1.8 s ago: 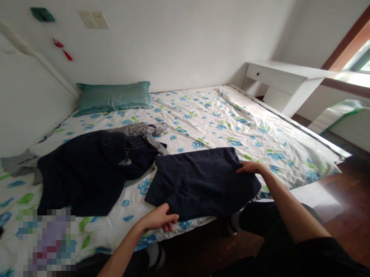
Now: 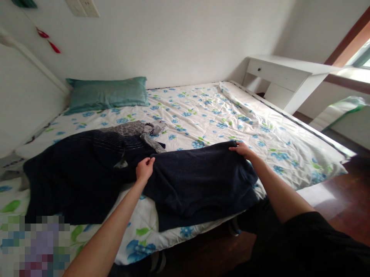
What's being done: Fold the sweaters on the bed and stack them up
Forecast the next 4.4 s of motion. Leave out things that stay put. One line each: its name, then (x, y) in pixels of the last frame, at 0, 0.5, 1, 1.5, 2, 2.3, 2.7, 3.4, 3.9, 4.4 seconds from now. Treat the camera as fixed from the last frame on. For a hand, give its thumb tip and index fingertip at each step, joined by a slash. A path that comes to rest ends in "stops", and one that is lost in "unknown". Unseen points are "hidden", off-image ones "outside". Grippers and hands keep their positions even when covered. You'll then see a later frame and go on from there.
plain dark blue sweater: (198, 183) (202, 184) (202, 184) (202, 184) (202, 184) (202, 184) (203, 188) (193, 174) stops
left hand: (153, 159)/(153, 161) (179, 213)/(192, 203) (178, 224)/(181, 225) (201, 226)/(205, 219) (180, 190)/(183, 188) (168, 193)/(170, 189) (159, 179)/(158, 180) (158, 171)/(154, 169) (157, 184)/(153, 184) (166, 193)/(163, 188)
right hand: (228, 150)/(230, 148) (224, 190)/(220, 182) (231, 214)/(222, 208) (221, 215)/(217, 214) (228, 180)/(226, 181) (235, 174)/(235, 175) (233, 164)/(236, 165) (230, 148)/(230, 149) (231, 173)/(230, 167) (232, 167)/(229, 157)

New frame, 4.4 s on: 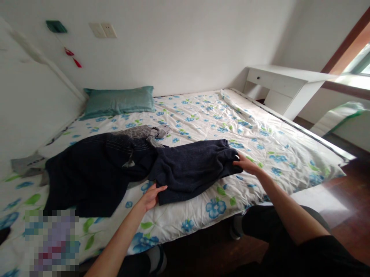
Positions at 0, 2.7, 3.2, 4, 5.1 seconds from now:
plain dark blue sweater: (194, 168) (276, 124) (268, 137) (266, 144) (266, 144)
navy sweater with speckled gray yoke: (98, 168) (98, 168) (98, 168) (98, 168) (88, 168)
left hand: (170, 188)/(167, 183) (228, 137)/(226, 135) (240, 156)/(237, 158) (244, 165)/(249, 162) (123, 181)/(122, 174)

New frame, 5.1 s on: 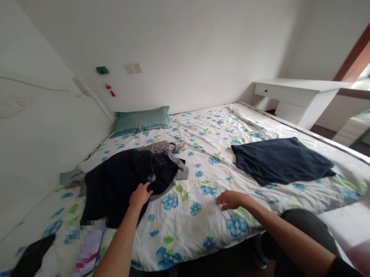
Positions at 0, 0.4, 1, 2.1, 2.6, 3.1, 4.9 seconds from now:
navy sweater with speckled gray yoke: (128, 177) (132, 179) (146, 185) (224, 191) (226, 196) (225, 197) hidden
left hand: (150, 191)/(149, 184) (198, 192)/(199, 187) (235, 262)/(230, 255) (195, 221)/(196, 197) unknown
right hand: (222, 211)/(216, 205) (209, 187)/(208, 190) (208, 206)/(204, 200) (253, 171)/(255, 170) (233, 205)/(234, 204) (251, 166)/(250, 165) unknown

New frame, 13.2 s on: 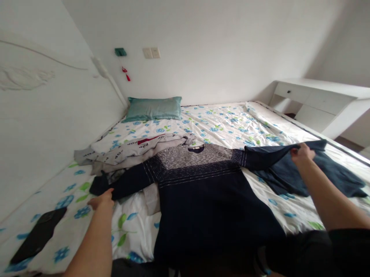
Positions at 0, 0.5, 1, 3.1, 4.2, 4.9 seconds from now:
navy sweater with speckled gray yoke: hidden (203, 204) hidden (212, 196) (221, 205) (217, 195)

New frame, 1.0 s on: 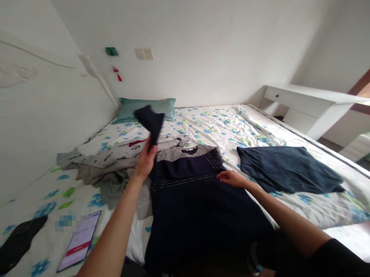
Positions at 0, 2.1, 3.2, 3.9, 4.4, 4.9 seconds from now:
navy sweater with speckled gray yoke: hidden (205, 197) (214, 205) (210, 196) (208, 195) (206, 190)
right hand: (221, 181)/(216, 179) (233, 151)/(237, 147) (278, 225)/(275, 216) (236, 158)/(238, 155) (227, 153)/(231, 151) (228, 154)/(230, 149)

